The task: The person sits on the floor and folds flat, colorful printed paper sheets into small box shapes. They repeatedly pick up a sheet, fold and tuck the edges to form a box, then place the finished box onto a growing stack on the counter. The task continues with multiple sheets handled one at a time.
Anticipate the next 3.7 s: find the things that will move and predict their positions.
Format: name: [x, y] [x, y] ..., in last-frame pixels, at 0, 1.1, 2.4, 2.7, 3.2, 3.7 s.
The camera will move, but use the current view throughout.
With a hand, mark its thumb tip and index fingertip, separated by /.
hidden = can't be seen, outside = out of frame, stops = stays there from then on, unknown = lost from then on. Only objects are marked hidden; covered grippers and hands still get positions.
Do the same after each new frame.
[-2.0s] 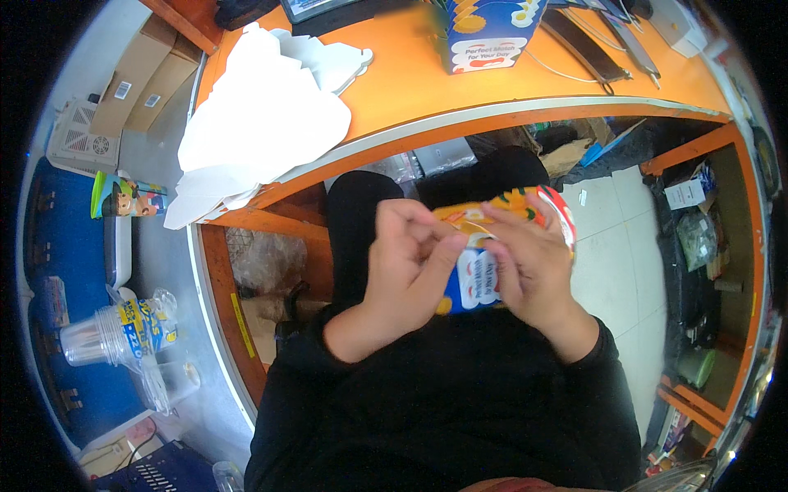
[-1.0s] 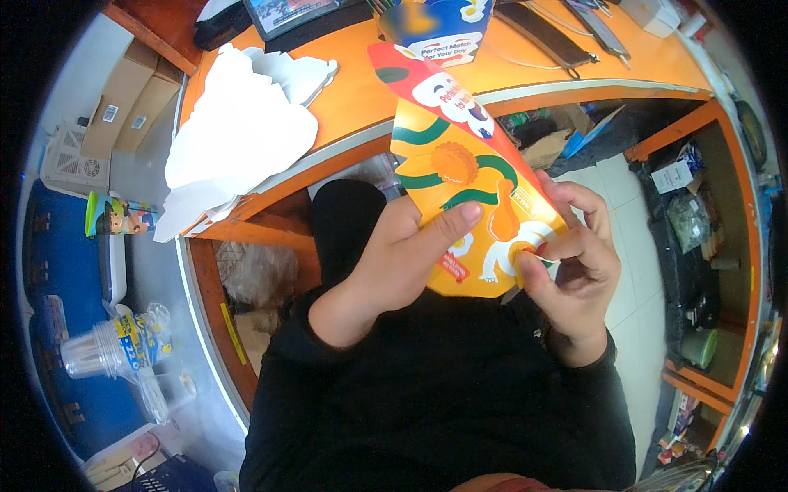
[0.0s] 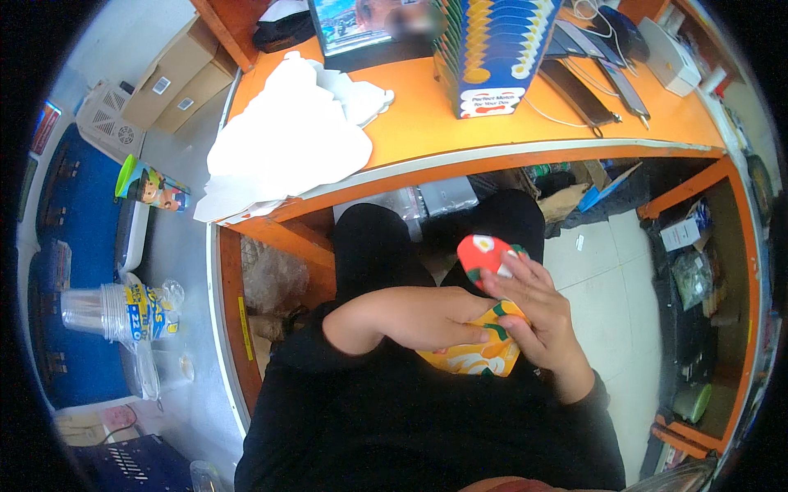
colorful printed paper box: [483, 332] [466, 311] [466, 298] stops
left hand: [486, 344]/[493, 327] [474, 310]/[480, 295] [486, 305]/[481, 291] [482, 310]/[479, 304] [488, 325]/[491, 301] [481, 338]/[487, 310]
right hand: [497, 325]/[487, 285] [486, 297]/[484, 268] [487, 301]/[485, 260] [491, 303]/[489, 267] [493, 314]/[488, 273] [486, 307]/[479, 270]

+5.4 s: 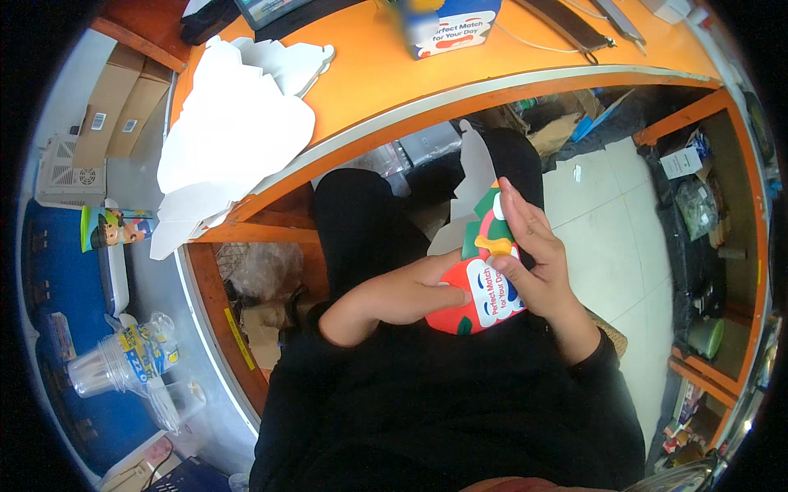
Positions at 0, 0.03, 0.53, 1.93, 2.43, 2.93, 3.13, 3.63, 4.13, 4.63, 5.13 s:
colorful printed paper box: [485, 264] [485, 265] [456, 248] [480, 280] [461, 264] [464, 263] [465, 262] [472, 268] [488, 221] [508, 187] [520, 256]
left hand: [474, 298]/[490, 262] [472, 300]/[489, 267] [425, 217]/[471, 217] [469, 279]/[489, 264] [470, 265]/[475, 253] [474, 265]/[476, 258] [475, 266]/[480, 256] [482, 267]/[493, 256] [472, 220]/[468, 175] [505, 299]/[399, 134] [428, 190]/[504, 194]
right hand: [494, 256]/[503, 195] [491, 259]/[499, 199] [515, 275]/[509, 271] [481, 254]/[468, 222] [488, 249]/[465, 219] [482, 248]/[474, 210] [486, 246]/[474, 212] [494, 254]/[476, 212] [480, 270]/[513, 164] [527, 280]/[523, 158] [606, 270]/[567, 249]

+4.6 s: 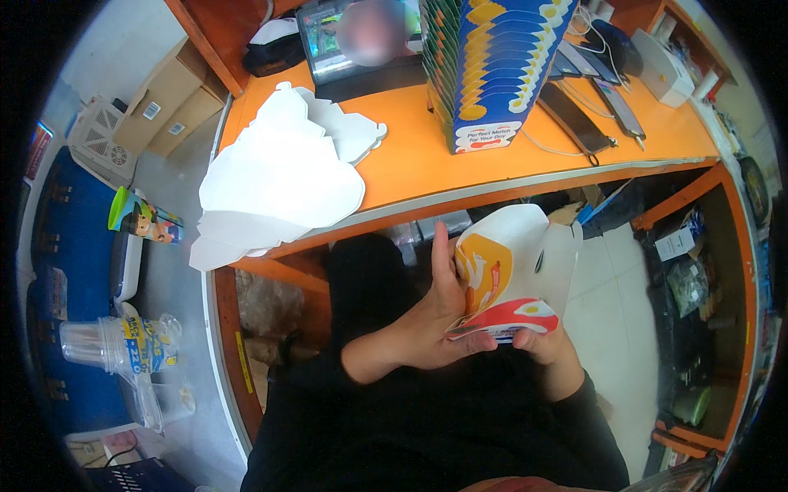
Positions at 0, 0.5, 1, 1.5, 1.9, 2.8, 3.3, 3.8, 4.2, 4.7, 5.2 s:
colorful printed paper box: [512, 276] [516, 329] [688, 247] hidden hidden [494, 203] [463, 227] [469, 219] [467, 217] [478, 251] [491, 233]
stack of nested paper boxes: [492, 69] [492, 69] [492, 69] [574, 26] [537, 277] [476, 253] [455, 259] [443, 240] [440, 243] [437, 261] [455, 252]
colorful printed paper box sheet: hidden hidden hidden hidden hidden hidden hidden [241, 184] [241, 184] [224, 174] [182, 120]
left hand: [499, 363]/[434, 222] [455, 272]/[508, 281] [541, 89]/[412, 3] [568, 115]/[458, 3] [468, 350]/[446, 238] [442, 303]/[403, 240] [438, 303]/[400, 240] [428, 306]/[394, 231] [431, 305]/[396, 234] [430, 304]/[393, 233] [438, 310]/[404, 238]
right hand: [518, 350]/[527, 251] [581, 342]/[551, 326] [596, 386]/[557, 349] [707, 356]/[717, 278] [650, 264]/[639, 153] [486, 272]/[467, 218] [441, 280]/[440, 240] [380, 159]/[379, 147] [307, 209]/[313, 178] [294, 220]/[297, 209] [289, 99]/[300, 78]

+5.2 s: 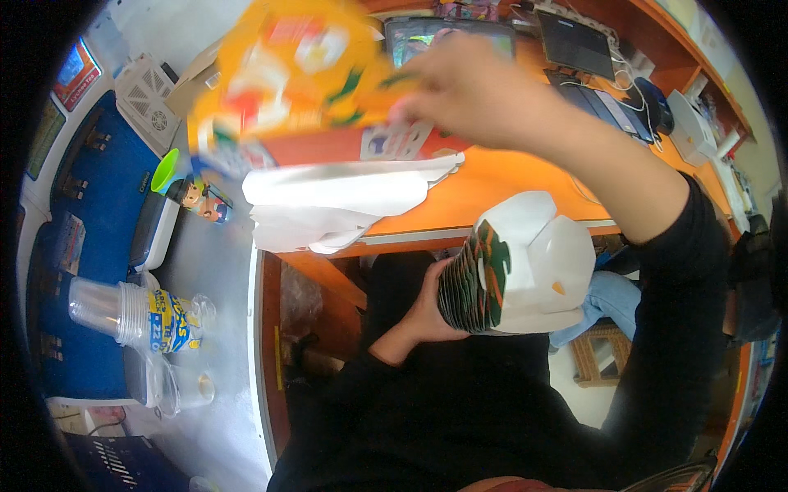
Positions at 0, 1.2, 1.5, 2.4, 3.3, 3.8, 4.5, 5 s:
stack of nested paper boxes: [492, 278] [607, 117] [587, 143] [592, 129] stops
colorful printed paper box sheet: [314, 98] [625, 308] [586, 299] [574, 308] [560, 309] [553, 307] [547, 306] [537, 351]
left hand: [475, 329]/[454, 259] [618, 109]/[552, 29] [603, 104]/[528, 31] [534, 328]/[538, 314] [532, 312]/[535, 301] [533, 315]/[535, 303] [531, 326]/[538, 312] [518, 366]/[529, 357]
right hand: [409, 112]/[414, 94] [679, 320]/[674, 310] [643, 298]/[640, 290] [531, 327]/[552, 275] [563, 348]/[566, 341] [559, 334]/[571, 339] [534, 351]/[555, 302] [529, 352]/[542, 302]

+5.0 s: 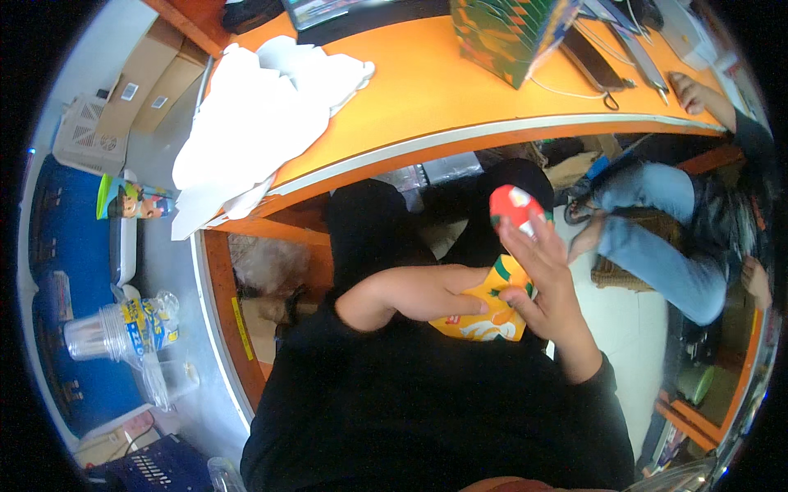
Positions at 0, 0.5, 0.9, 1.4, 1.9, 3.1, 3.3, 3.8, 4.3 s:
colorful printed paper box sheet: [492, 301] [470, 287] [463, 283] [463, 282] [464, 286] [459, 261] [502, 253] [489, 285] [465, 267]
left hand: [487, 311]/[505, 295] [476, 304]/[486, 288] [473, 308]/[475, 290] [469, 301]/[471, 279] [471, 301]/[482, 277] [450, 215]/[484, 225] [469, 289]/[489, 263] [474, 310]/[495, 279] [431, 234]/[487, 250]
right hand: [498, 293]/[509, 228] [499, 268]/[485, 247] [475, 277]/[472, 242] [483, 264]/[479, 234] [490, 277]/[478, 247] [478, 318]/[477, 255] [529, 270]/[547, 206] [494, 285]/[506, 223] [515, 309]/[507, 297]

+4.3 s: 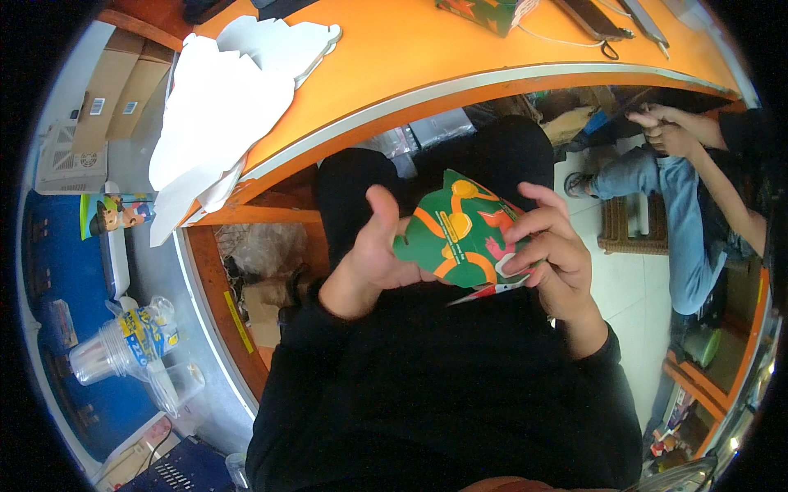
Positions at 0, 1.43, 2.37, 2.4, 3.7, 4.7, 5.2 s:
colorful printed paper box sheet: [461, 236] [456, 198] [458, 230] [459, 227] [455, 234] [463, 256] [468, 253]
left hand: [420, 202]/[484, 215] [462, 209]/[468, 186] [463, 244]/[479, 228] [465, 244]/[481, 229] [458, 244]/[468, 206] [474, 279]/[481, 249] [475, 263]/[483, 245]
right hand: [518, 281]/[509, 267] [494, 230]/[514, 227] [512, 239]/[507, 184] [508, 236]/[505, 185] [497, 221]/[497, 174] [495, 244]/[475, 214] [488, 240]/[482, 201]

